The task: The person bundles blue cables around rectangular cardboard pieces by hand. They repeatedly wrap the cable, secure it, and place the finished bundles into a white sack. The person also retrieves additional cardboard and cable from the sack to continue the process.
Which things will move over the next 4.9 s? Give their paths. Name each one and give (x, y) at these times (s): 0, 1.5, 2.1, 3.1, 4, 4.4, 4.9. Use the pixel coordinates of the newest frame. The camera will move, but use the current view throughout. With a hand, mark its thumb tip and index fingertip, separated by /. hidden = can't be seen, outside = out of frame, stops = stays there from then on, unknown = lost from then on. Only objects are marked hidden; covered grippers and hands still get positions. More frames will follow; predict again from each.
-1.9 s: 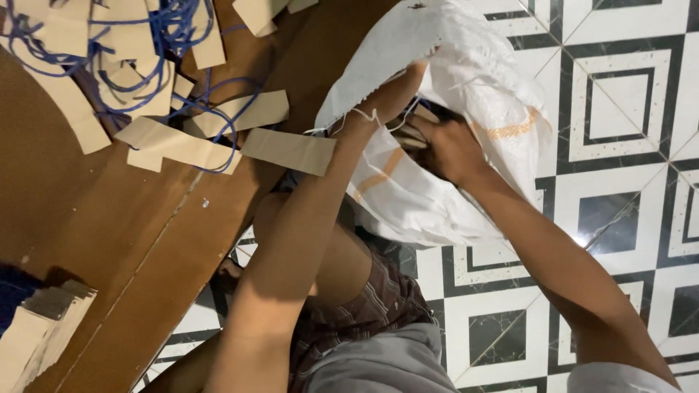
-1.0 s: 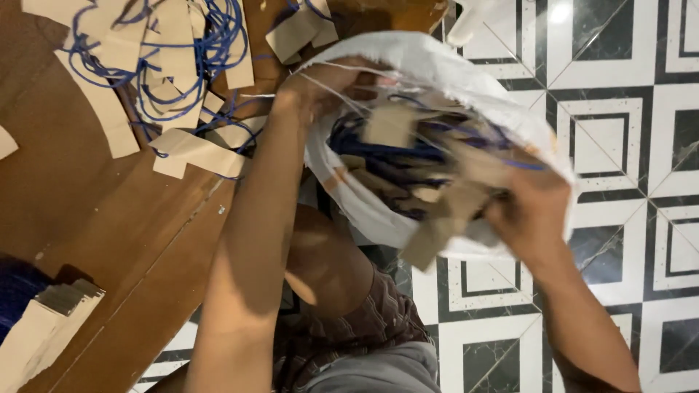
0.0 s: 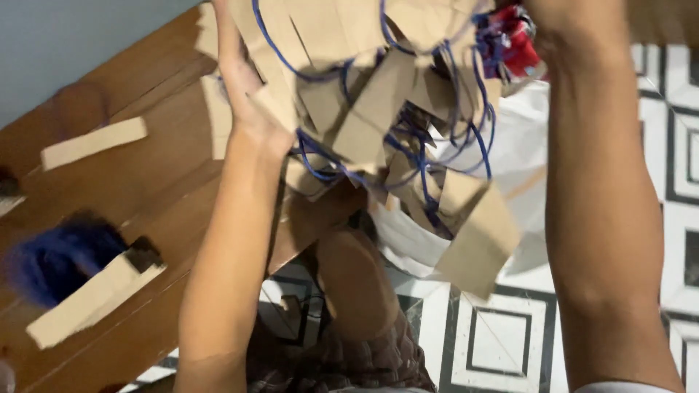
tangled bunch of cardboard strips with blue cords: (388, 98) (276, 99) (227, 100) stops
cardboard strip with blue cord loop: hidden hidden (137, 113) (155, 216) (110, 238) (100, 256) (127, 260)
left hand: outside (72, 234)/(97, 212) (98, 227)/(114, 191) (140, 249)/(128, 243) (77, 274)/(40, 260) (91, 277)/(72, 269) (139, 257)/(138, 224)
right hand: (483, 30)/outside (234, 85)/(223, 26) (183, 86)/(169, 90) (161, 169)/(162, 166) (154, 221)/(156, 204) (105, 254)/(130, 234) (120, 243)/(122, 241)

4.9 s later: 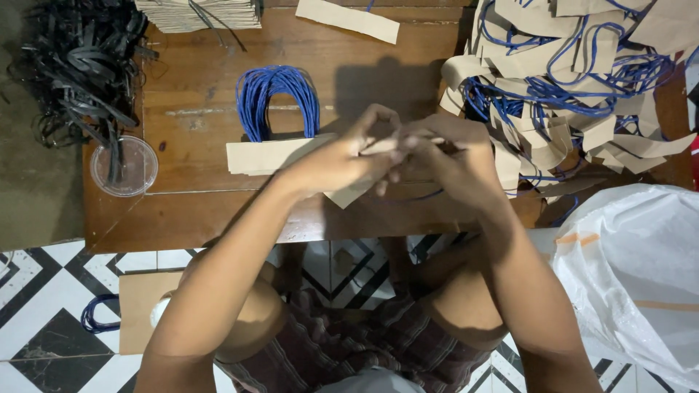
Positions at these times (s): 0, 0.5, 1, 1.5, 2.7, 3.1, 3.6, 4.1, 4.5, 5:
cardboard strip with blue cord loop: (380, 153) (366, 109) (350, 121) (321, 103) (330, 107) (342, 119) (347, 128) (325, 107) (335, 112) (341, 108)
cardboard strip with blue cord loop: hidden hidden hidden hidden (527, 159) (525, 178) (413, 146) (404, 111) (423, 106) (414, 105)
left hand: (397, 158)/(402, 128) (378, 111)/(384, 121) (351, 97)/(380, 86) (306, 59)/(340, 56) (316, 62)/(354, 72) (340, 78)/(366, 87) (393, 145)/(364, 91) (381, 111)/(337, 77) (390, 118)/(342, 98) (391, 109)/(350, 87)
right hand: (396, 136)/(392, 135) (408, 121)/(416, 97) (416, 109)/(417, 94) (410, 118)/(403, 124) (555, 119)/(549, 106) (582, 105)/(574, 104) (437, 122)/(469, 78) (413, 121)/(510, 64) (434, 110)/(468, 68) (450, 97)/(465, 115)

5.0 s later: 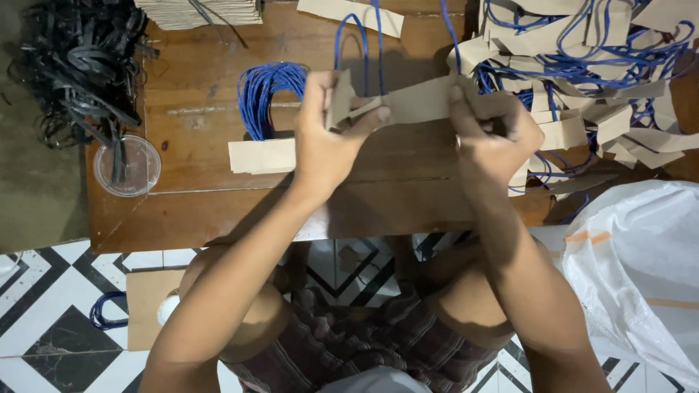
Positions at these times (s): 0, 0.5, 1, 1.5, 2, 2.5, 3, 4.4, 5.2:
cardboard strip with blue cord loop: (342, 107) (384, 138) (327, 115) (356, 117) (385, 141) (367, 142) (388, 173) (393, 175) (368, 122)
cardboard strip with blue cord loop: (417, 103) (404, 137) (333, 120) (361, 114) (388, 144) (371, 144) (391, 175) (395, 177) (371, 124)
left hand: (393, 107)/(351, 86) (403, 144)/(421, 94) (299, 82)/(343, 52) (336, 85)/(346, 39) (359, 126)/(375, 114) (334, 84)/(350, 66) (382, 127)/(396, 119) (377, 135)/(373, 147) (371, 93)/(386, 100)
right hand: (454, 94)/(469, 112) (396, 148)/(410, 131) (402, 135)/(418, 126) (410, 132)/(415, 130) (440, 117)/(422, 119) (382, 142)/(385, 113) (418, 145)/(415, 154) (418, 121)/(437, 159) (493, 95)/(457, 138)

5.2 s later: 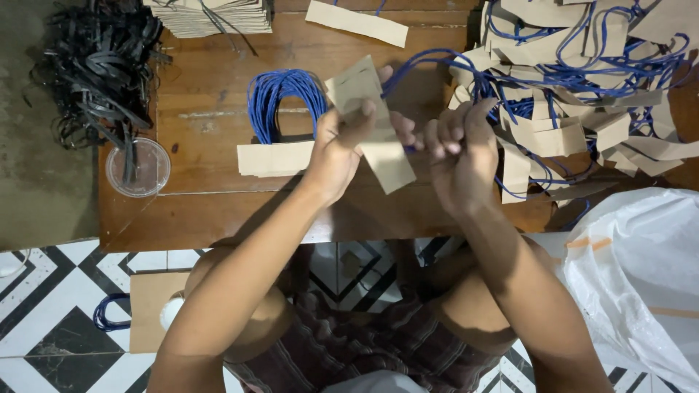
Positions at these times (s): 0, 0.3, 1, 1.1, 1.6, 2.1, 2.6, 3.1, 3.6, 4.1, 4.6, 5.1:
cardboard strip with blue cord loop: (372, 126) (384, 147) (383, 152) (372, 135) (401, 150) (355, 119) (347, 94) (392, 156) (381, 161) (325, 113) (329, 120) (338, 125)
cardboard strip with blue cord loop: (376, 128) (386, 150) (387, 155) (375, 137) (407, 147) (358, 121) (352, 96) (395, 159) (385, 164) (328, 115) (330, 122) (339, 128)
left hand: (377, 97)/(390, 104) (397, 125)/(400, 148) (398, 148)/(415, 146) (391, 118)/(391, 140) (404, 155)/(408, 138) (352, 107)/(385, 118) (319, 68)/(353, 39) (364, 123)/(366, 110) (333, 152)/(327, 138) (306, 75)/(346, 52) (316, 78)/(348, 90) (325, 85)/(360, 104)
right hand: (494, 101)/(459, 142) (432, 105)/(434, 140) (441, 93)/(438, 91) (428, 117)/(446, 59) (386, 162)/(425, 124) (399, 146)/(456, 105) (398, 130)/(393, 128) (436, 150)/(434, 143) (436, 142)/(441, 141) (382, 152)/(393, 155) (466, 116)/(467, 117) (512, 112)/(509, 105)

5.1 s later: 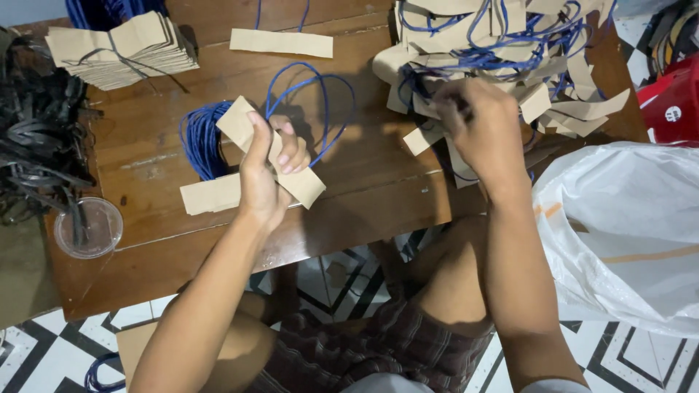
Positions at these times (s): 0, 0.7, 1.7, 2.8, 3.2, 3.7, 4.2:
cardboard strip with blue cord loop: (271, 151) (308, 164) (281, 148) (282, 151) (270, 147) (286, 148) (295, 159)
cardboard strip with blue cord loop: (273, 153) (310, 166) (284, 150) (285, 153) (273, 149) (289, 150) (298, 161)
cardboard strip with blue cord loop: hidden (377, 134) (373, 130) (373, 129) (390, 119) (299, 142) (301, 161)
left hand: (249, 115)/(288, 126) (340, 164)/(306, 146) (333, 147)/(293, 145) (330, 151)/(288, 143) (244, 126)/(298, 124) (309, 169)/(303, 97) (298, 127)/(334, 123)
right hand: (441, 104)/(436, 98) (419, 94)/(423, 90) (341, 133)/(355, 125) (363, 137)/(380, 71) (380, 137)/(381, 101) (308, 192)/(314, 121) (339, 134)/(354, 94)

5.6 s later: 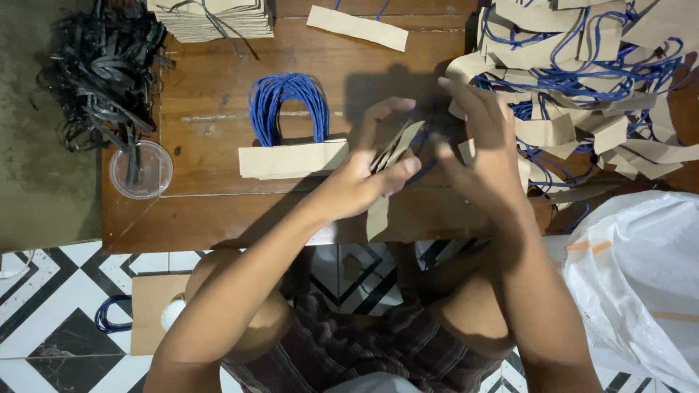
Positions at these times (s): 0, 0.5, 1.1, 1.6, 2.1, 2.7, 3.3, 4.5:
cardboard strip with blue cord loop: (388, 169) (390, 163) (411, 147) (362, 134) (359, 120) (391, 106) (389, 110) (408, 223)
cardboard strip with blue cord loop: (390, 171) (392, 165) (413, 149) (364, 136) (362, 123) (394, 108) (391, 113) (410, 225)
cardboard strip with blue cord loop: (393, 171) (395, 163) (417, 147) (366, 136) (366, 123) (397, 112) (394, 117) (412, 227)
left hand: (413, 162)/(410, 102) (400, 172)/(400, 99) (424, 176)/(425, 103) (370, 157)/(348, 114) (341, 113)/(356, 64) (355, 104)/(342, 83) (340, 104)/(344, 107) (412, 216)/(426, 146)
right hand: (434, 139)/(444, 82) (376, 181)/(397, 120) (404, 154)/(424, 117) (412, 153)/(433, 120) (394, 142)/(407, 138) (441, 120)/(456, 101) (435, 122)/(444, 118) (421, 196)/(420, 188)

